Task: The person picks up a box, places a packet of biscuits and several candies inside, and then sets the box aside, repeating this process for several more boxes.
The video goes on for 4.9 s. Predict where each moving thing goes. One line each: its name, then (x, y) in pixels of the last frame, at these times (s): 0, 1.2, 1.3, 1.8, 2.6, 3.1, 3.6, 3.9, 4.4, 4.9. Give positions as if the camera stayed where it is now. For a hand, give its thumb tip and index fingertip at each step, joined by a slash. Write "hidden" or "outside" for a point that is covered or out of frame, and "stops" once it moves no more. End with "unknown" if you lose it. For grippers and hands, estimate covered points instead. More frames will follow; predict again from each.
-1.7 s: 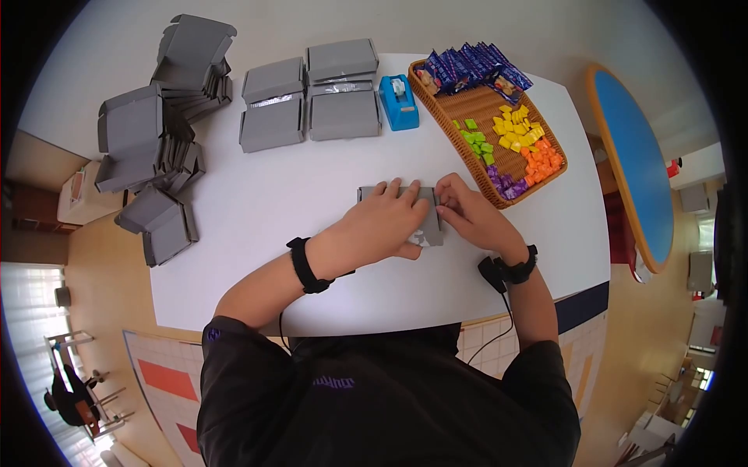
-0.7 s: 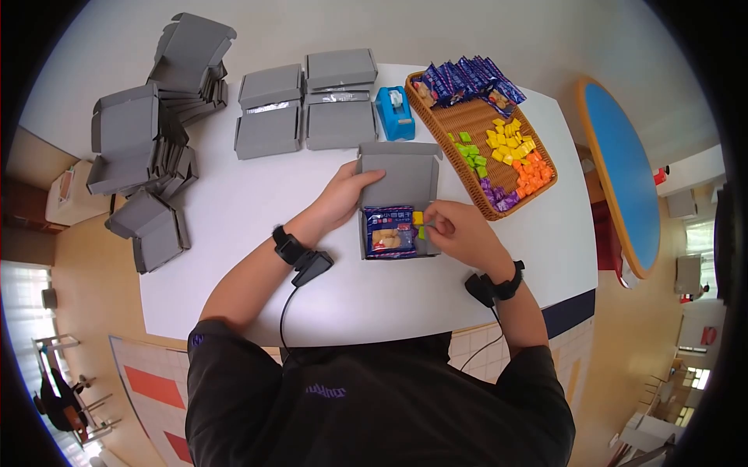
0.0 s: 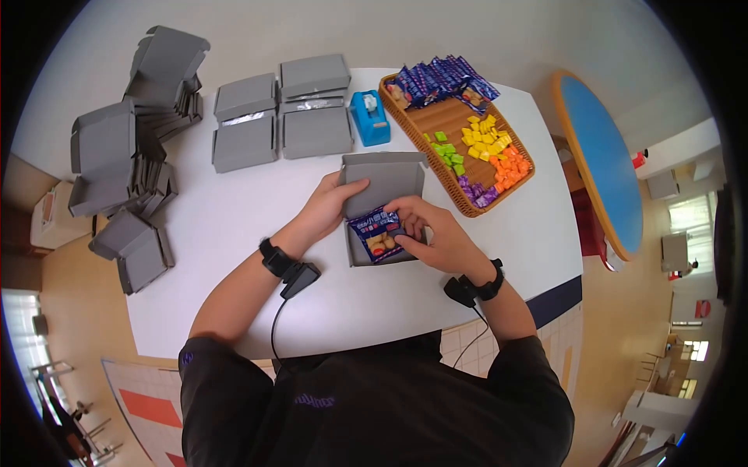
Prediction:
blue biscuit packet: (379, 232) (472, 94) (472, 94) (473, 100) stops
purple candy: hidden (395, 239) (395, 239) (395, 239) (396, 238) (401, 237) (489, 190) hidden hidden hidden
right hand: (405, 240)/(390, 209) (479, 101)/(490, 96) (479, 102)/(490, 96) (428, 199)/(431, 178) (404, 248)/(397, 232) (406, 245)/(398, 231) (492, 197)/(491, 186) (489, 180)/(489, 176) (416, 234)/(412, 221) (423, 228)/(425, 217)

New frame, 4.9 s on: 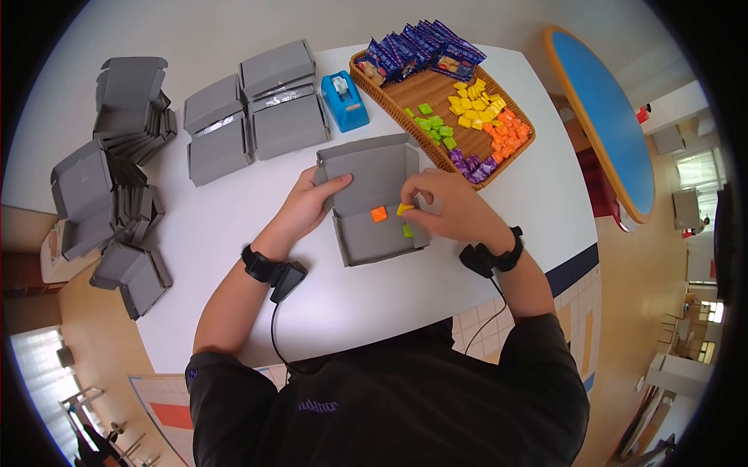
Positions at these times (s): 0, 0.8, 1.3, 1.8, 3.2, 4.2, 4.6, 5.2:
orange candy: (379, 214) (379, 214) (384, 238) (387, 224) (398, 209) hidden hidden hidden
right hand: (412, 215)/(411, 203) (429, 185)/(434, 171) (395, 248)/(389, 232) (398, 229)/(395, 222) (408, 214)/(405, 201) (405, 234)/(409, 217) (407, 238)/(406, 226) (407, 240)/(397, 226)

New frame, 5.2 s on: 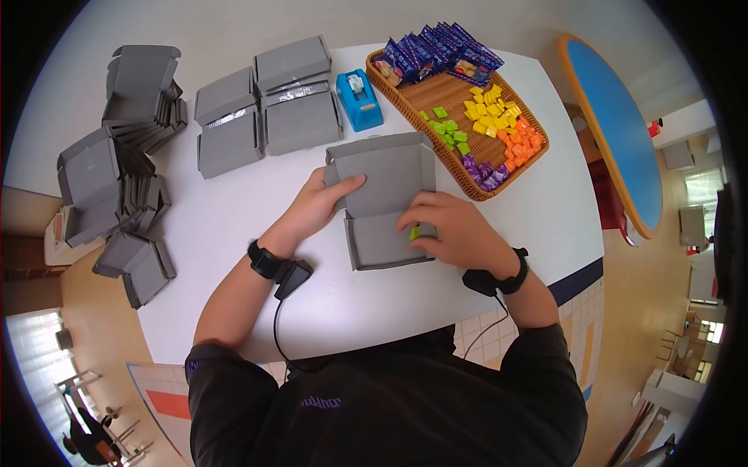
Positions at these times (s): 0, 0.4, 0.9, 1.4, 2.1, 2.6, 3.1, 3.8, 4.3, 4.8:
gray cardboard box: (385, 203) (385, 202) (386, 202) (386, 204) (387, 200) (384, 197) (379, 200) (371, 211) (304, 232) (117, 287)
green candy: (415, 233) (406, 217) (412, 221) (451, 157) (461, 139) hidden hidden hidden hidden hidden
left hand: (361, 177)/(369, 164) (361, 175)/(374, 169) (363, 178)/(370, 165) (363, 180)/(370, 166) (354, 194)/(367, 173) (357, 171)/(369, 163) (349, 160)/(366, 157) (393, 276)/(399, 252) (303, 311)/(312, 300) (147, 327)/(142, 312)
right hand: (416, 244)/(407, 231) (414, 232)/(407, 216) (416, 230)/(410, 217) (452, 165)/(453, 151) (477, 149)/(474, 141) (462, 155)/(463, 145) (416, 237)/(413, 222) (416, 240)/(418, 234) (410, 215)/(428, 218) (407, 205)/(424, 210)

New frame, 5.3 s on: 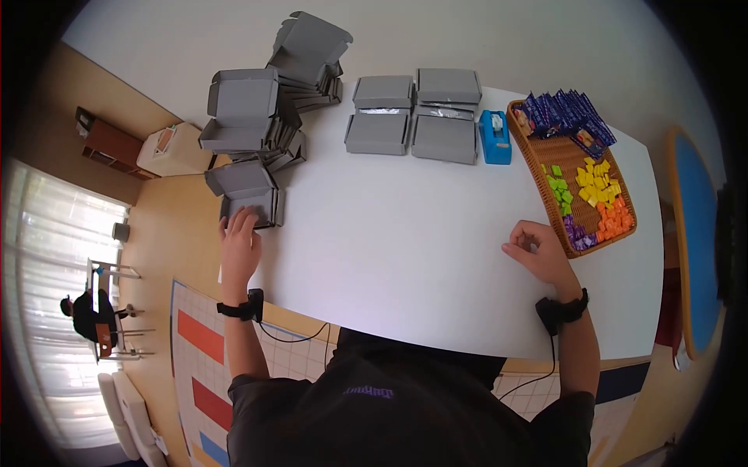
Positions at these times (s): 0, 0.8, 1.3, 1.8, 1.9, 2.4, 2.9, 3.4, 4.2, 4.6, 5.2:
gray cardboard box: (448, 85) (454, 84) (482, 192) (497, 233) (493, 234) (493, 216) (500, 219) stops
blue biscuit packet: hidden hidden hidden hidden hidden (478, 229) (486, 238) (484, 243) (483, 251) (495, 244) (589, 138)
left hand: (249, 231)/(254, 219) (453, 112)/(462, 68) (477, 220)/(496, 159) (485, 255)/(509, 225) (478, 260)/(502, 234) (487, 179)/(483, 173) (489, 187)/(494, 182) (490, 193)/(498, 189) stops
right hand: (505, 247)/(516, 250) (507, 257)/(514, 253) (521, 227)/(521, 225) (529, 226)/(521, 218) (526, 232)/(521, 218) (518, 240)/(527, 218) (508, 261)/(502, 233) (505, 260)/(498, 247) (502, 271)/(504, 255) (517, 254)/(516, 245) (601, 140)/(604, 133)

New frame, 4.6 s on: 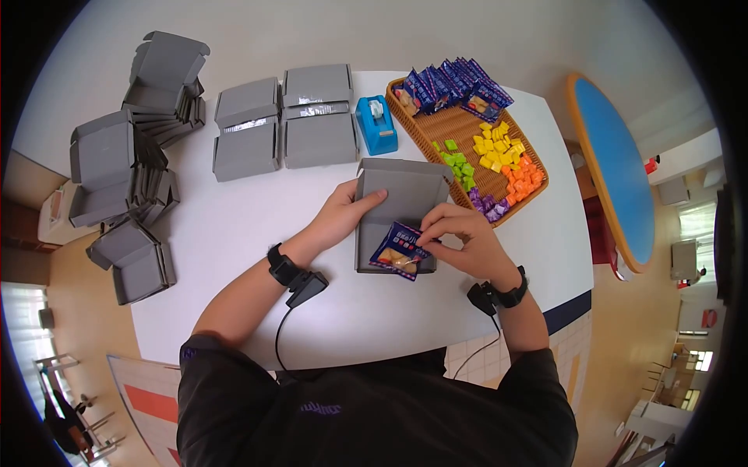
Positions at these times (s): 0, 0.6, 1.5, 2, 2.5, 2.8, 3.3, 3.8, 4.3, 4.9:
blue biscuit packet: (401, 250) (485, 105) (481, 106) (484, 101) (480, 103) (476, 103) (480, 110) stops
right hand: (428, 250)/(424, 243) (498, 104)/(501, 96) (485, 91)/(491, 92) (492, 84)/(498, 81) (485, 96)/(489, 92) (476, 105)/(483, 101) (489, 97)/(501, 92) (484, 110)/(496, 98) (483, 108)/(498, 99) (446, 207)/(449, 198)

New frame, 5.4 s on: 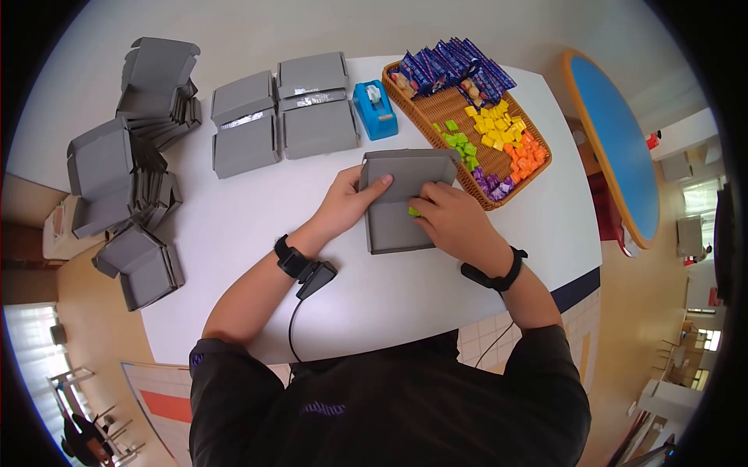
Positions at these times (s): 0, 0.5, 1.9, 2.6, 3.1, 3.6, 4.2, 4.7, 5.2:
green candy: (414, 211) (420, 223) (474, 151) (476, 151) (478, 155) (477, 156) (480, 143) stops
right hand: (421, 222)/(419, 210) (424, 230)/(421, 221) (473, 156)/(479, 154) (473, 158)/(480, 157) (473, 161)/(482, 159) (473, 163)/(482, 161) (481, 150)/(483, 145) stops

